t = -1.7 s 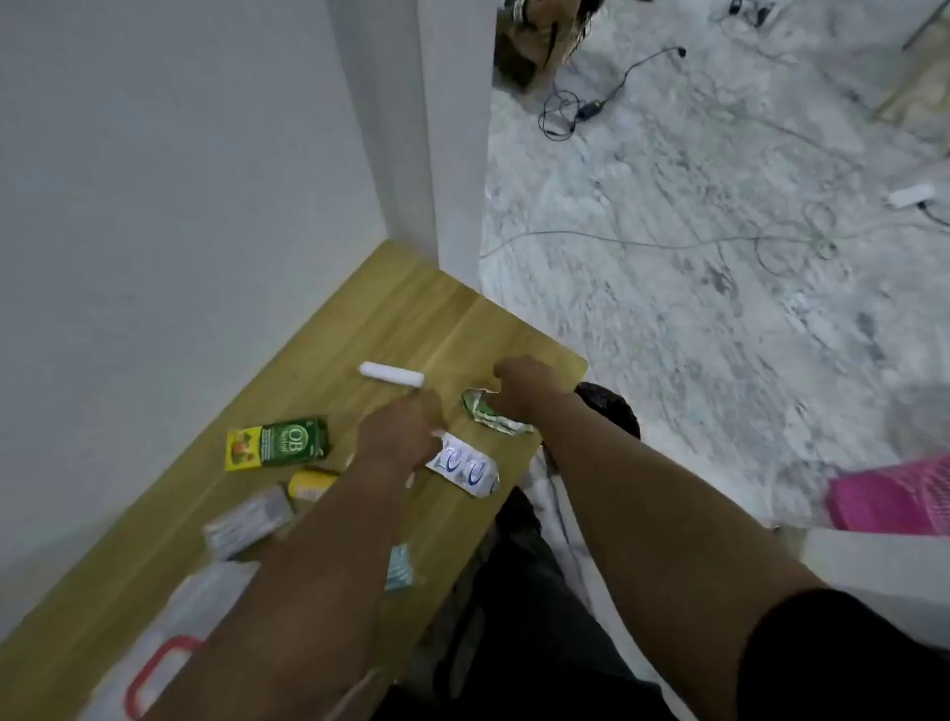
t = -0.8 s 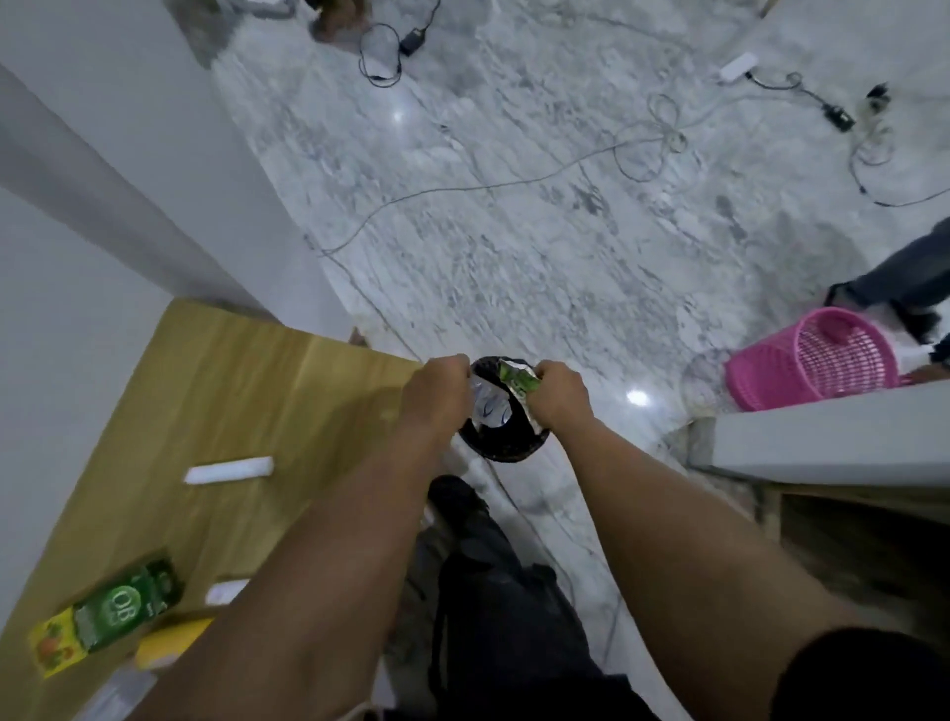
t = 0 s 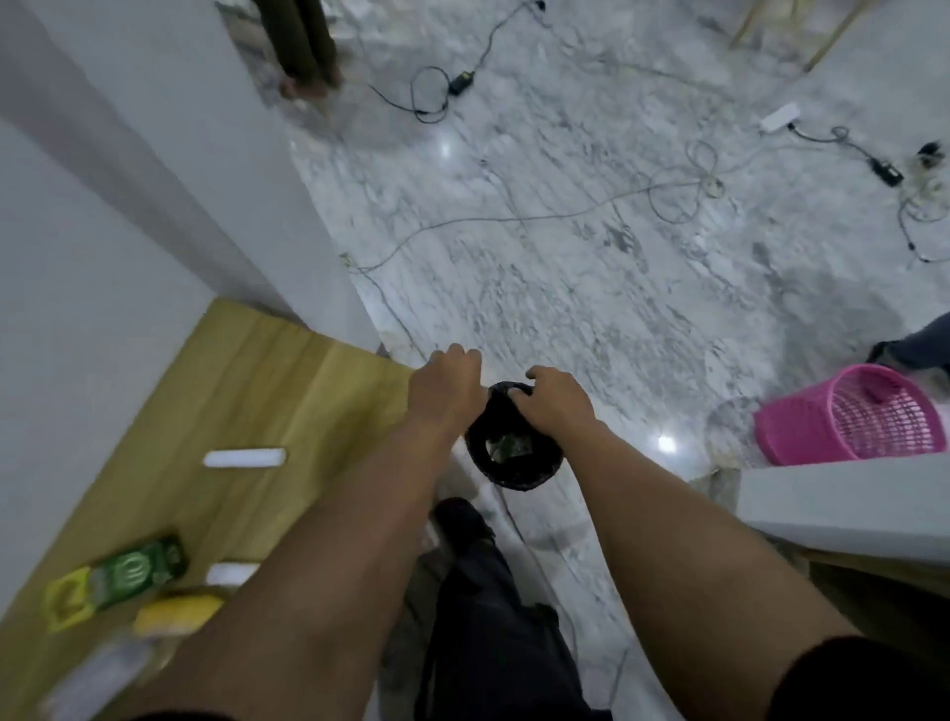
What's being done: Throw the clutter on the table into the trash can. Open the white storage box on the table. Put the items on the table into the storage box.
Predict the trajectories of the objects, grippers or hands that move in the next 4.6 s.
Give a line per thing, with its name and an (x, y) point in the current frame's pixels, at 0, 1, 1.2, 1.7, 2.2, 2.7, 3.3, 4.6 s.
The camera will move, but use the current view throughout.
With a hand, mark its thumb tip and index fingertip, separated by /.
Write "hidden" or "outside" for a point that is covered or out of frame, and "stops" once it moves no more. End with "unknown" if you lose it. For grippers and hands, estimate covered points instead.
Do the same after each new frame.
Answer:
left hand: (481, 382)/(471, 363) outside outside outside outside outside outside outside
right hand: (511, 388)/(528, 380) outside outside outside outside outside outside (31, 649)/(28, 611)

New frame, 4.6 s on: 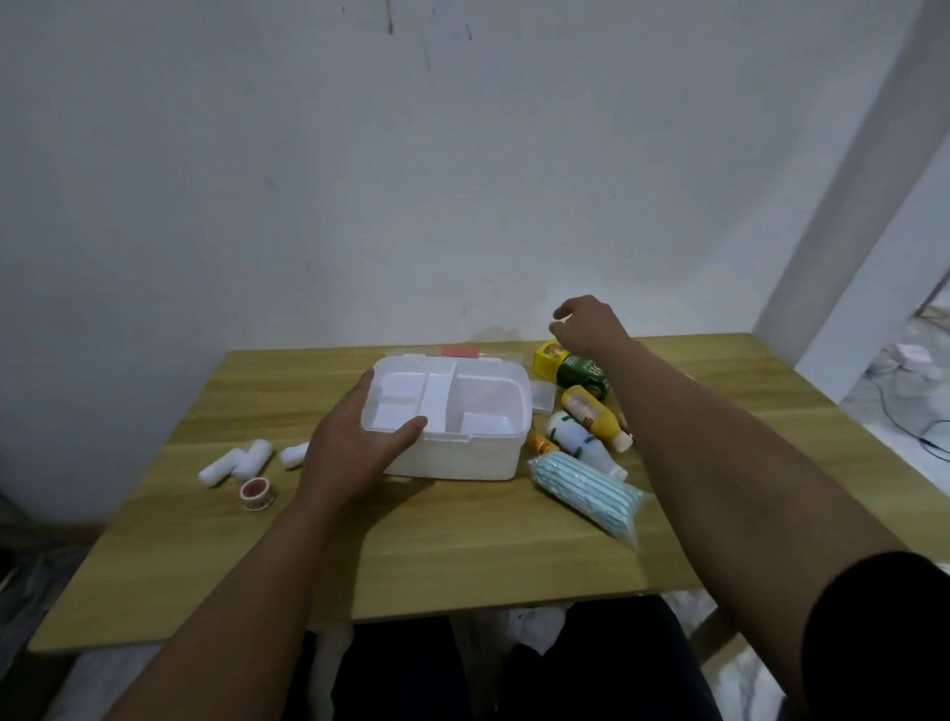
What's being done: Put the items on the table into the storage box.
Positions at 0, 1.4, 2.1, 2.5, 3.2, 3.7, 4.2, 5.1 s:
green and yellow medicine carton: (570, 369) (495, 395) (475, 410) stops
small clear plastic case: (542, 397) (542, 397) (542, 397) (542, 397) (542, 397) (530, 363) (517, 323) (470, 392)
left hand: (420, 417)/(384, 362) (439, 410)/(382, 365) stops
right hand: (550, 327)/(556, 321) (502, 391)/(488, 356) (444, 369)/(462, 351) (448, 366)/(451, 359) (558, 386)/(545, 366) (541, 393)/(541, 372) (550, 341)/(546, 301) (471, 408)/(471, 383)

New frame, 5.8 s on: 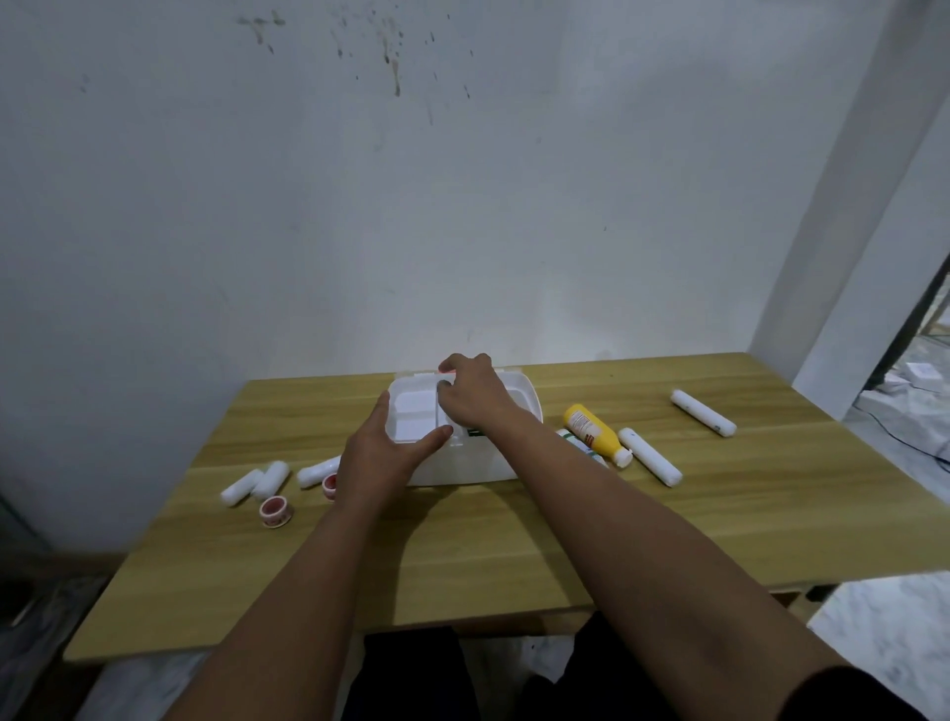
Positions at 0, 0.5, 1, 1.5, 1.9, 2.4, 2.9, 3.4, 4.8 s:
pack of blue face masks: (582, 503) (582, 503) (582, 503) (592, 475) (515, 403) hidden hidden hidden hidden
yellow bottle with white cap: (595, 434) (595, 434) (595, 434) (595, 434) (595, 434) (595, 434) (595, 434) (595, 434) (577, 404)
right hand: (443, 382)/(445, 369) (472, 375)/(460, 369) (558, 446)/(569, 435) (578, 483)/(582, 448) (520, 407)/(501, 384) (480, 413)/(480, 410) (464, 406)/(466, 416) (583, 372)/(568, 367) (564, 420)/(591, 408)

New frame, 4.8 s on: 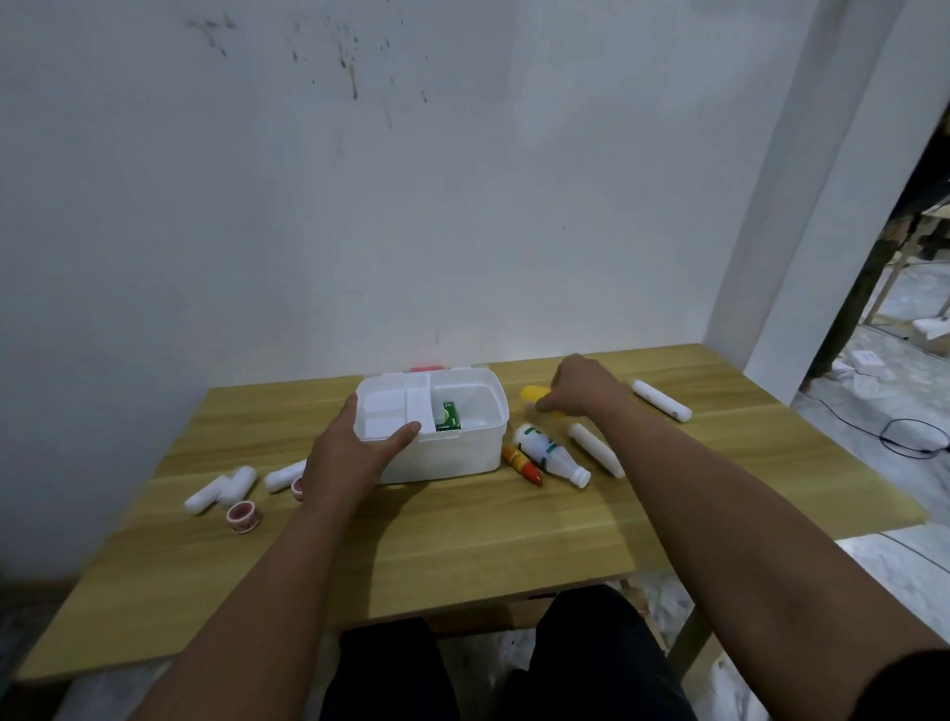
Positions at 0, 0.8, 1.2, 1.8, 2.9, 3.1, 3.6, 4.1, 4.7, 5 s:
yellow bottle with white cap: (540, 395) (470, 405) (469, 396) stops
white bottle with green-blue label: (551, 455) (551, 455) (551, 455) (547, 454) (478, 407) stops
small orange bottle with red cap: (521, 462) (521, 462) (521, 462) (521, 462) (521, 462) (521, 462) (530, 458) (481, 368) (474, 406) (471, 423)
right hand: (530, 412)/(556, 400) (475, 389)/(467, 370) (519, 348)/(515, 344) (546, 464)/(545, 430) (466, 407)/(476, 378) (516, 364)/(510, 362) (533, 466)/(541, 453) (482, 370)/(498, 355) (458, 411)/(453, 404) (472, 371)/(466, 373)

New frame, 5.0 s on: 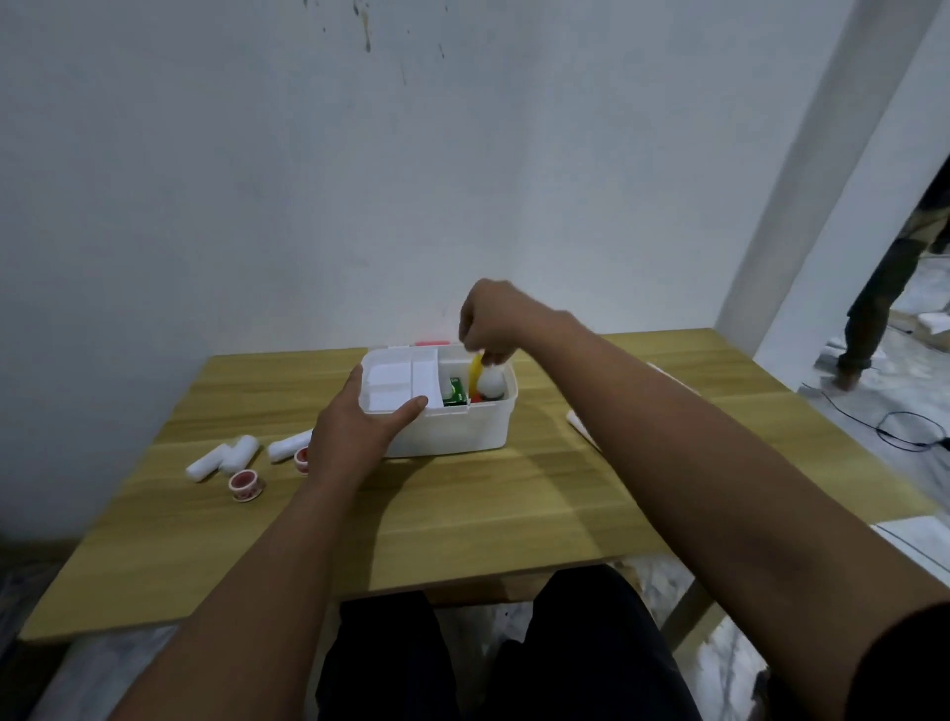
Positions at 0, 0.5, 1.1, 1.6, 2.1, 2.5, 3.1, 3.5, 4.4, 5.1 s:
long white bandage roll: (582, 428) (602, 437) (646, 398) (634, 398) (543, 335) (495, 363) (488, 375) (492, 388) hidden hidden
long white bandage roll: (672, 378) (672, 378) (672, 378) (639, 388) (555, 328) (509, 353) (501, 374) (506, 388) hidden hidden
left hand: (423, 399)/(364, 362) (428, 393)/(362, 365) (424, 395)/(362, 360) (424, 393)/(359, 361) (427, 394)/(361, 363) (428, 398)/(365, 365) (426, 398)/(363, 365) (425, 398)/(358, 366) (418, 391)/(363, 365) (252, 461)/(211, 460)
right hand: (480, 346)/(474, 348) (589, 439)/(608, 427) (623, 379)/(649, 372) (615, 388)/(640, 395) (527, 326)/(548, 298) (482, 360)/(502, 307) (474, 388)/(492, 347) (474, 386)/(488, 375) (456, 399)/(492, 340) (463, 401)/(495, 340)

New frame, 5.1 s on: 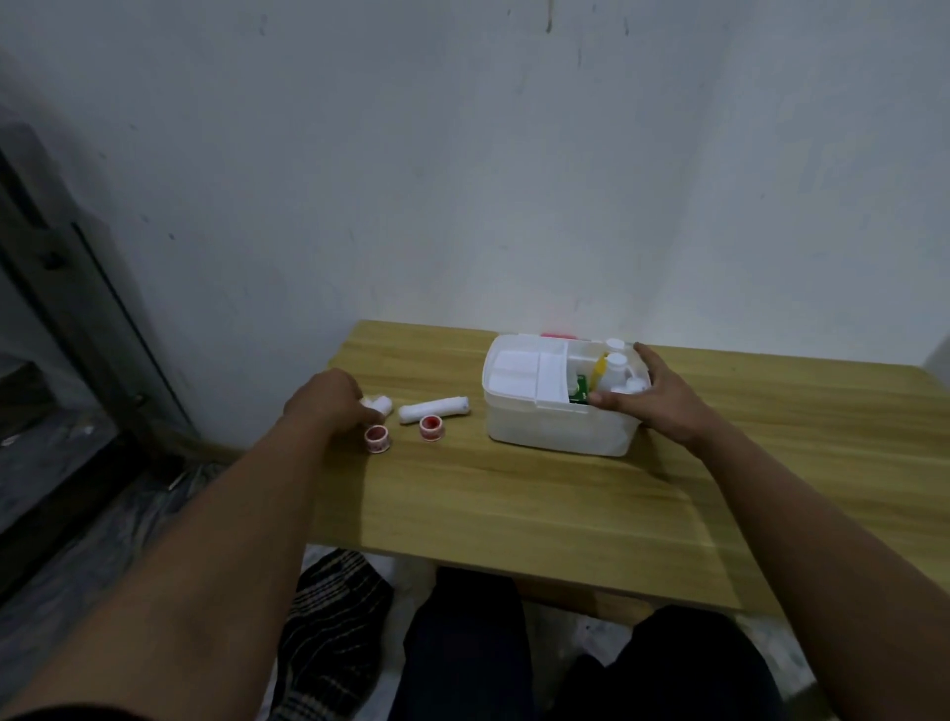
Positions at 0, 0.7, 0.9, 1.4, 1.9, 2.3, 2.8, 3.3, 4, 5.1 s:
pair of short white gauze rolls: (371, 406) (508, 331) (525, 354) (517, 355) stops
medium white gauze roll: (435, 409) (435, 409) (435, 409) (435, 409) (435, 409) (442, 385) (557, 361) (547, 374) stops
red and white tape roll: (377, 439) (377, 439) (377, 439) (377, 439) (377, 439) (377, 439) hidden hidden (403, 429) (440, 442)
red and white tape roll: (430, 427) (430, 427) (430, 427) (430, 427) (430, 427) (430, 427) (430, 427) (430, 427) (430, 427) (461, 427)
left hand: (385, 419)/(352, 411) (509, 346)/(495, 314) (514, 356)/(516, 342) (487, 357)/(513, 342) (428, 394)/(434, 387) (435, 394)/(426, 387) (553, 351)/(540, 350) (470, 343)/(471, 346) (409, 440)/(397, 418) (468, 433)/(460, 422)

